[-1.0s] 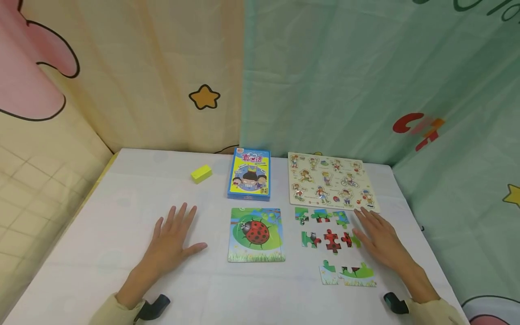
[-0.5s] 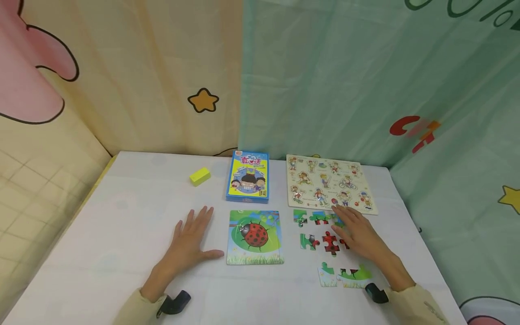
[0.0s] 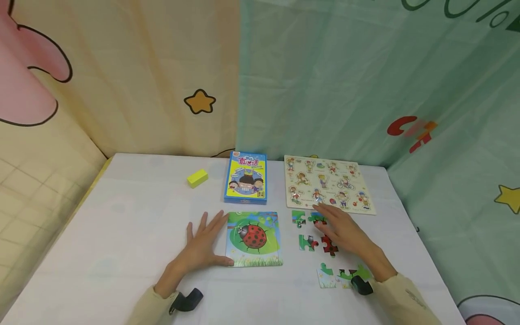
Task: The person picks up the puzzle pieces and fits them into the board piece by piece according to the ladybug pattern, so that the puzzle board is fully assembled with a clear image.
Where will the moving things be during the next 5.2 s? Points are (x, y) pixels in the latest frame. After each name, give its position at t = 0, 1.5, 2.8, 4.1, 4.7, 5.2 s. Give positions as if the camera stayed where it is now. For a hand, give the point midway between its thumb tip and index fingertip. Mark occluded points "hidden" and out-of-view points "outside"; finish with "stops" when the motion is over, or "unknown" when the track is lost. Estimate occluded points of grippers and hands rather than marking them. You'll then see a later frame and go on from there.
green corner puzzle piece with antennae: (298, 218) (299, 219) (274, 223) (240, 223) stops
right hand: (314, 217) (298, 222) (273, 225) (246, 231) (241, 231) (239, 231)

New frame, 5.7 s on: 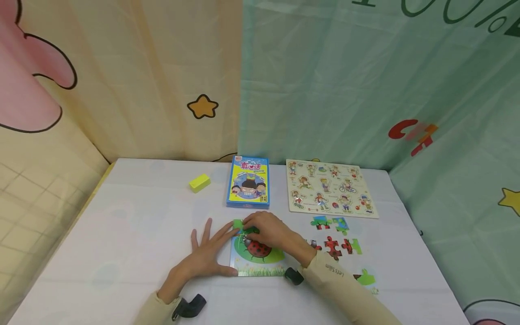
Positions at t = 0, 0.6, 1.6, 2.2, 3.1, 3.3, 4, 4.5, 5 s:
green-blue edge puzzle piece with red patch: (321, 221) (321, 221) (321, 221) (321, 222) (321, 225) (320, 225) (320, 224) (318, 222) (300, 220)
right hand: (242, 236) (251, 230) (306, 223) (319, 224) (321, 226) (321, 226) (321, 227) (318, 227) (300, 225)

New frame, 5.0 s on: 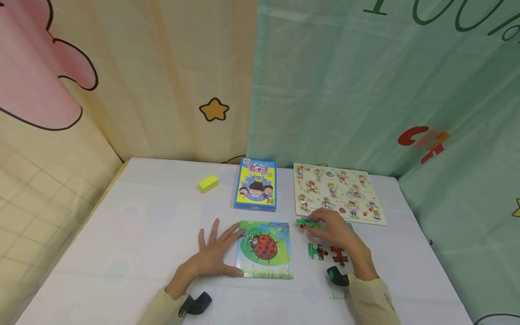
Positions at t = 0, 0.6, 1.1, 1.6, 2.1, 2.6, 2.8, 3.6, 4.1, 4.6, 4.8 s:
green-blue edge puzzle piece with red patch: (306, 223) (287, 226) (276, 229) (270, 231) (267, 231) (265, 230) stops
right hand: (306, 228) (287, 231) (272, 233) (265, 236) (265, 238) (261, 238) (261, 238) (264, 234) (297, 227) (324, 226) (334, 226)

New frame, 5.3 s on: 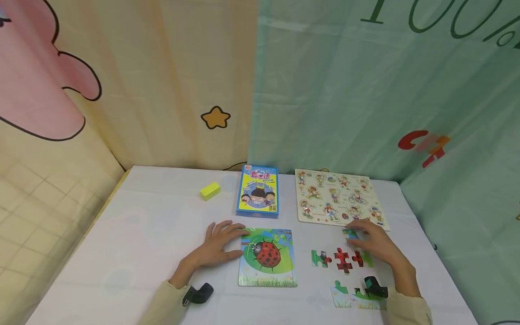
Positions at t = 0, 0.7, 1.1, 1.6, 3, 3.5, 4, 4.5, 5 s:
blue-green corner puzzle piece: (351, 236) (352, 236) (351, 236) (350, 235) (293, 236) (286, 237) stops
right hand: (345, 236) (345, 238) (345, 238) (344, 237) (286, 238) (278, 241) (276, 242) stops

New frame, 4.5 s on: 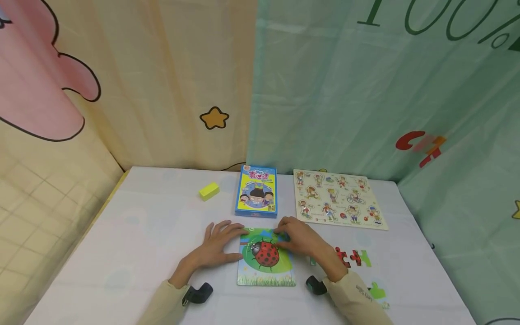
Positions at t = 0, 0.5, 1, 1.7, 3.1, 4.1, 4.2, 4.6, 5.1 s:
green puzzle piece with ladybug head: (313, 262) (313, 262) hidden hidden (320, 257) (286, 244) (280, 244) (261, 248) (255, 251)
right hand: (272, 241) (272, 241) (273, 242) (278, 241) (316, 261) (284, 251) (278, 251) (260, 253) (250, 256)

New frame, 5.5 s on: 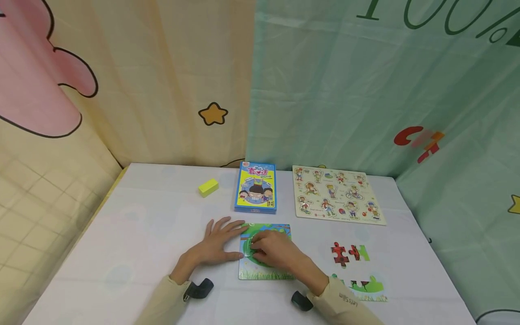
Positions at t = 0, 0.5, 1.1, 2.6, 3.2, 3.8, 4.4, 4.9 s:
right hand: (249, 254) (250, 254) (251, 254) (278, 254) (320, 256) (336, 255) stops

